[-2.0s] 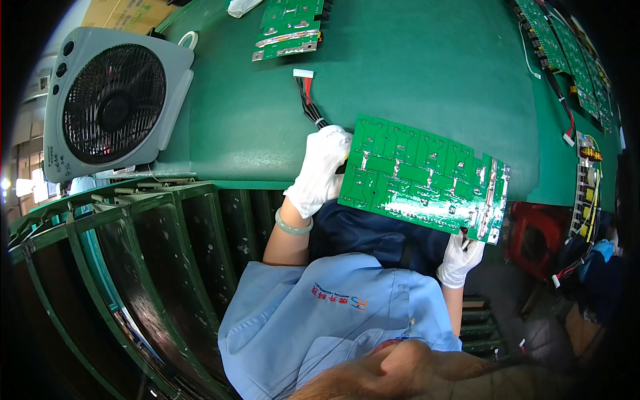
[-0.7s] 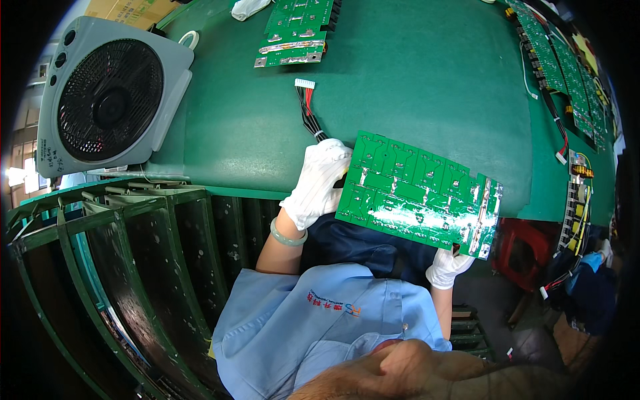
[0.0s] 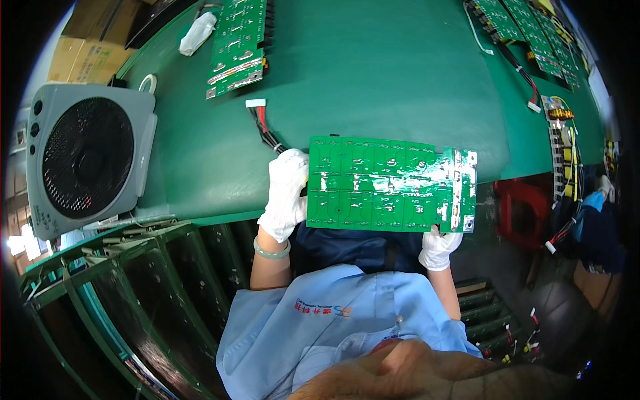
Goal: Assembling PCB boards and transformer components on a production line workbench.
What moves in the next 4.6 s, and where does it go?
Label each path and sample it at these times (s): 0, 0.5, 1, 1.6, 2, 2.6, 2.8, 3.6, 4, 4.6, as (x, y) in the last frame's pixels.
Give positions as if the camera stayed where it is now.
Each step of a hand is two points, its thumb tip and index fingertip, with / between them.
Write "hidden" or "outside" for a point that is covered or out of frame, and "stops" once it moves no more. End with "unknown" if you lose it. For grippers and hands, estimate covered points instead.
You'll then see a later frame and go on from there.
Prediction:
green circuit board with yellow transformers and cables: (392, 185) (389, 186) (392, 187) (384, 198) (385, 201) (383, 208) stops
left hand: (330, 194)/(322, 169) (331, 188)/(319, 173) (316, 171)/(307, 181) (309, 172)/(300, 185) (324, 193)/(315, 182) (323, 205)/(316, 179) stops
right hand: (427, 214)/(448, 199) (422, 211)/(442, 197) (428, 211)/(444, 201) (430, 222)/(435, 210) (481, 239)/(504, 204) (449, 188)/(445, 158) (446, 186)/(443, 158) (448, 187)/(444, 157) (449, 185)/(444, 155) (454, 183)/(448, 151)

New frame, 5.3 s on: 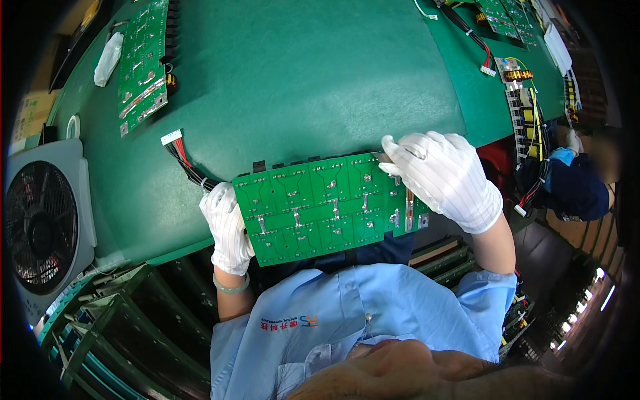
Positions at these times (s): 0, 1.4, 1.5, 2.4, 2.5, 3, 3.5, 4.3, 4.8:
green circuit board with yellow transformers and cables: (331, 206) (332, 203) (336, 198) (317, 182) (320, 179) (325, 167) (322, 121) (323, 79) (323, 79)
small metal blade: (382, 158) (479, 146) (488, 155) (459, 142) (462, 144) (465, 146) (461, 148) (456, 161) (460, 173)
crumpled white cloth: (108, 59) (108, 59) (108, 59) (108, 59) (108, 59) (108, 59) (108, 59) (105, 69) (104, 74)
left hand: (268, 218)/(254, 190) (271, 216)/(250, 192) (270, 205)/(255, 187) (240, 191)/(238, 182) (242, 188)/(238, 184) (243, 191)/(239, 189) (249, 136)/(245, 139) (145, 46)/(134, 45) (103, 88)/(96, 87)
right hand: (400, 172)/(390, 142) (487, 149)/(490, 136) (493, 157)/(493, 149) (464, 144)/(462, 148) (464, 145)/(463, 151) (464, 147)/(462, 145) (459, 154)/(458, 145) (456, 163)/(455, 159) (462, 177)/(461, 173)

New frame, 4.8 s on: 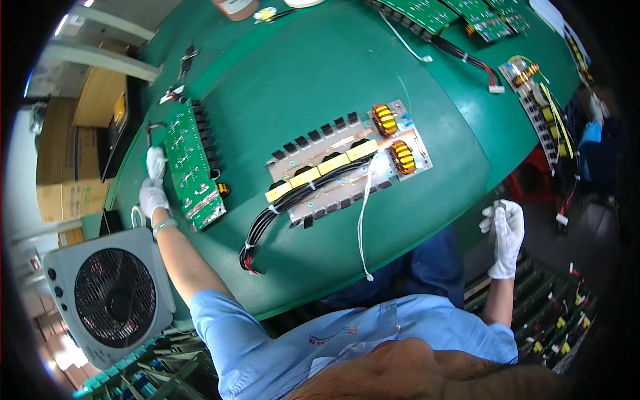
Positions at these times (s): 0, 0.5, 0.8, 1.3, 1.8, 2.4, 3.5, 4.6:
small metal blade: (497, 205) (482, 205) (499, 207) (449, 205) (456, 212) (465, 220) (463, 237) hidden
crumpled white cloth: (156, 163) (174, 177) (431, 192) (436, 200) (434, 202) (433, 201) (444, 223) (223, 280)
left hand: (159, 178)/(152, 177) (159, 210)/(153, 196) (422, 241)/(426, 225) (427, 241)/(431, 229) (426, 223)/(432, 196) (426, 217)/(423, 213) (416, 242)/(417, 240) (266, 241)/(235, 223)
right hand: (499, 209)/(498, 204) (483, 213)/(481, 204) (497, 215)/(495, 203) (452, 212)/(458, 205) (454, 215)/(453, 203) (470, 231)/(475, 212) (464, 243)/(458, 234) (407, 225)/(399, 211)

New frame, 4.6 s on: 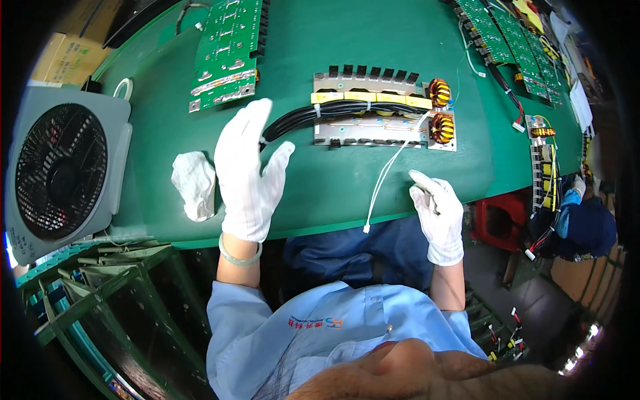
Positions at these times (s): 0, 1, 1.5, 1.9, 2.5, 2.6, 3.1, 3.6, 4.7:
green circuit board with yellow transformers and cables: (385, 110) (399, 183) (397, 183) (399, 187) (401, 187) (400, 186) (402, 186) (402, 192) (398, 187)
left hand: (278, 148)/(263, 108) (321, 221)/(323, 190) (377, 254)/(378, 215) (379, 263)/(382, 223) (386, 290)/(394, 269) (388, 287)/(397, 266) (412, 265)/(426, 232) (423, 287)/(447, 263) (419, 266)/(436, 237)
right hand: (415, 192)/(416, 174) (463, 198)/(473, 184) (452, 162)/(464, 155) (457, 168)/(469, 162) (460, 171)/(472, 166) (459, 170)/(471, 163) (460, 170)/(471, 163) (459, 176)/(472, 169) (456, 170)/(467, 162)

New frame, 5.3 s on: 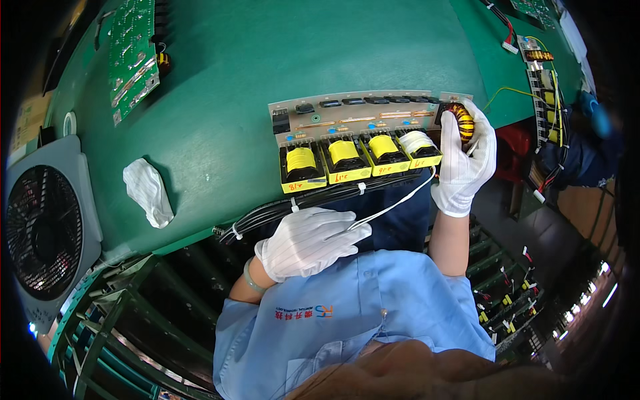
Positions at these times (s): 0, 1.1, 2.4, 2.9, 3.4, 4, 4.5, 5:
green circuit board with yellow transformers and cables: (370, 146) (361, 132) (382, 117) (364, 122) (370, 119) (388, 106) (370, 113) (372, 116)
small metal blade: hidden hidden (432, 47) (428, 52) (424, 57) (411, 44) (387, 32) (395, 35)
left hand: (354, 252)/(364, 230) (327, 262)/(330, 241) (287, 42)/(281, 47) (311, 32)/(328, 27) (389, 73)/(402, 55) (402, 148)/(412, 52) (410, 150)/(407, 73) (386, 180)/(307, 76)
right hand: (445, 115)/(463, 104) (433, 93)/(446, 82) (428, 56)/(443, 59) (424, 68)/(430, 63) (419, 67)/(425, 56) (412, 56)/(419, 53) (398, 49)/(405, 48) (406, 50)/(407, 50)

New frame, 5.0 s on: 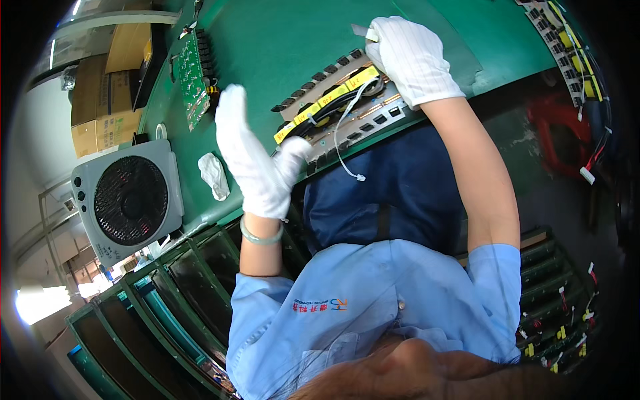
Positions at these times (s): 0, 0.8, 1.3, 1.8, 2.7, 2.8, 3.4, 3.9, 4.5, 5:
green circuit board with yellow transformers and cables: (345, 103) (340, 98) (356, 77) (448, 57) (558, 53) (558, 43) (560, 23) stops
small metal blade: (359, 31) (370, 24) hidden hidden hidden hidden hidden hidden hidden hidden
green circuit board with yellow transformers and cables: (196, 77) (196, 77) (196, 77) (196, 77) (196, 77) (196, 77) (196, 77) (196, 77) (207, 73) (226, 62)
left hand: (323, 145)/(246, 91) (342, 132)/(303, 94) (369, 146)/(356, 137) (476, 187)/(486, 159) (304, 136)/(310, 123) (303, 136)/(308, 123) (234, 127)/(220, 120) (169, 134)/(194, 118) (182, 118)/(223, 92) (266, 70)/(268, 62)
right hand: (372, 40)/(379, 40) (375, 33)/(384, 32) outside (466, 81)/(484, 40) (569, 77)/(585, 76) (570, 63)/(584, 60) (523, 50)/(522, 22) (392, 63)/(384, 39) (387, 66)/(382, 46) (386, 63)/(381, 44)

